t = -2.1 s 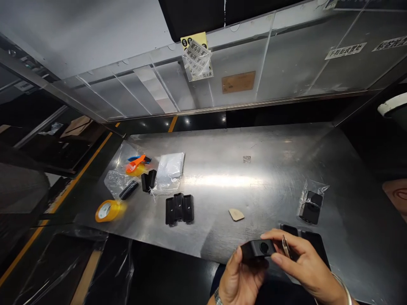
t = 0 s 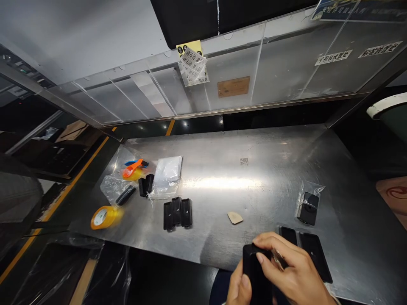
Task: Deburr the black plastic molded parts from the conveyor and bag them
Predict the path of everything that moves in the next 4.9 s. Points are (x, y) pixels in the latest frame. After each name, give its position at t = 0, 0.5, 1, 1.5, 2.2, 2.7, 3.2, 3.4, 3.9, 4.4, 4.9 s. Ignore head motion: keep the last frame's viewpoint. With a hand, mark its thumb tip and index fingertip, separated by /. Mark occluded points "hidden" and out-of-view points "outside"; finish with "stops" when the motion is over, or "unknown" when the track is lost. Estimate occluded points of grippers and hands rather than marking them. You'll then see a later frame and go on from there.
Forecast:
black plastic molded shell: (256, 273) (255, 276) (254, 269) (246, 265) (252, 279) (251, 278) (246, 277) (247, 277) (243, 277) (235, 277) (232, 254)
cream-handled utility knife: (279, 258) (287, 258) (276, 257) (270, 254) (288, 269) (284, 268) (273, 259) (270, 249) (261, 243) (250, 253) (237, 247)
right hand: (259, 253)/(254, 252) (264, 259)/(254, 252) (258, 236)/(252, 236) (257, 228)/(251, 223) (271, 275)/(250, 238) (262, 275)/(248, 258) (259, 264)/(246, 256) (254, 251)/(250, 264) (250, 246)/(253, 259) (242, 260)/(238, 261) (234, 234)/(236, 234)

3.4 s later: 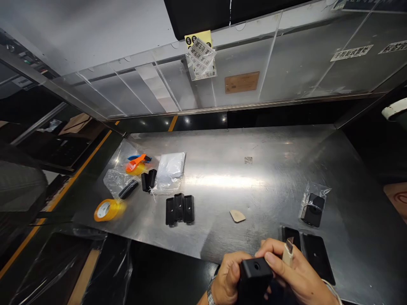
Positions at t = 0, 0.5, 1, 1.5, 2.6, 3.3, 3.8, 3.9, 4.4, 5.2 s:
black plastic molded shell: (255, 278) (249, 277) (242, 277) (238, 253) (205, 242) (205, 247) (208, 253) (211, 254) (212, 262) (210, 260)
cream-handled utility knife: (288, 254) (280, 248) (274, 260) (255, 249) (254, 214) stops
beige wedge sponge: (237, 216) (237, 216) (237, 216) (237, 216) (237, 216) (230, 215) (212, 228) (207, 231) (211, 229) (226, 226)
right hand: (263, 253)/(258, 264) (258, 246)/(260, 260) (251, 261)/(244, 261) (240, 233)/(241, 233) (248, 212)/(250, 207) (228, 217)/(229, 212) (217, 233)/(213, 220) (213, 237)/(206, 223) (217, 239)/(207, 225) (232, 233)/(224, 221)

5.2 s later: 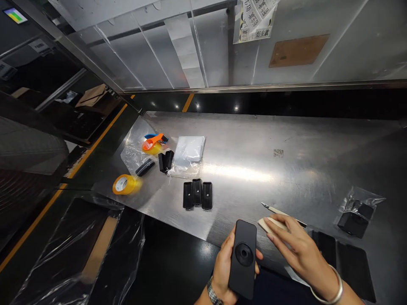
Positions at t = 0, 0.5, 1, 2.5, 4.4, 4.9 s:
black plastic molded shell: (243, 258) (237, 240) (233, 234) (275, 257) hidden hidden
beige wedge sponge: (270, 226) (253, 265) (261, 240) (252, 230) stops
left hand: (232, 229)/(249, 230) (224, 222)/(235, 220) (220, 219)/(229, 216) (270, 254)/(270, 233) unknown
right hand: (274, 235)/(263, 219) (258, 276)/(242, 259) (260, 247)/(252, 232) (288, 227)/(278, 216) unknown

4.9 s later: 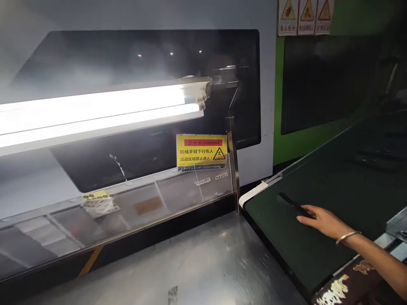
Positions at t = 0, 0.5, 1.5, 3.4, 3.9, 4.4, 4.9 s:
black plastic molded shell: (295, 206) outside hidden hidden hidden hidden hidden

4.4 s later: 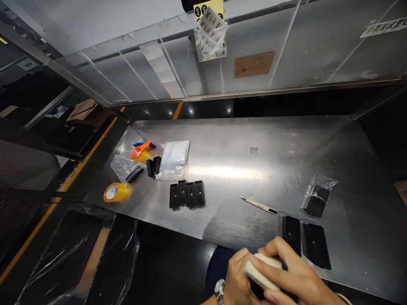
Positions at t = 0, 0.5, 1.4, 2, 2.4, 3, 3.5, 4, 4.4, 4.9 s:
black plastic molded shell: (258, 286) (221, 230) (217, 239) (216, 242) (216, 245) (219, 238) (233, 243) (227, 243) (220, 242) (224, 244)
beige wedge sponge: (263, 271) (261, 222) (240, 223) stops
left hand: (277, 292)/(265, 277) (211, 210)/(217, 216) (229, 241)/(218, 232) (228, 260)/(215, 225) (228, 253)/(211, 226) (229, 249)/(215, 218) (222, 227)/(235, 235) (214, 225)/(238, 251) (206, 226)/(231, 260) (209, 223)/(234, 265)
right hand: (268, 282)/(248, 259) (263, 226)/(256, 210) (243, 224)/(238, 217) (226, 237)/(220, 237) (221, 235)/(221, 241) (224, 234)/(221, 224) (239, 208)/(231, 214) (251, 201)/(247, 201) (252, 207)/(254, 203) (249, 206)/(241, 203)

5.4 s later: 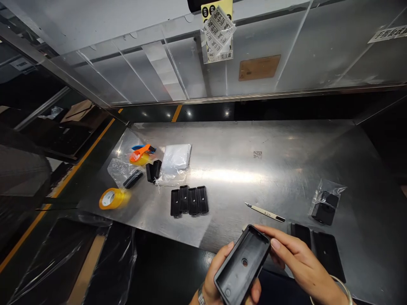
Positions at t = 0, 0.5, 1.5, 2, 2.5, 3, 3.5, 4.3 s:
black plastic molded shell: (243, 265) (251, 277) (262, 266) (263, 266) (260, 263) (252, 253) (243, 245) (224, 210)
left hand: (226, 235)/(253, 298) (234, 242)/outside (265, 290)/(259, 239) (269, 297)/(253, 238) (266, 294)/(251, 237) (258, 278)/(245, 236) (224, 230)/(231, 236) (213, 209)/(212, 203)
right hand: (268, 239)/(252, 226) (278, 259)/(257, 231) (282, 239)/(269, 220) (282, 247)/(269, 229) (282, 247)/(269, 230) (270, 271)/(262, 236) (256, 243)/(245, 256) (231, 219)/(233, 208)

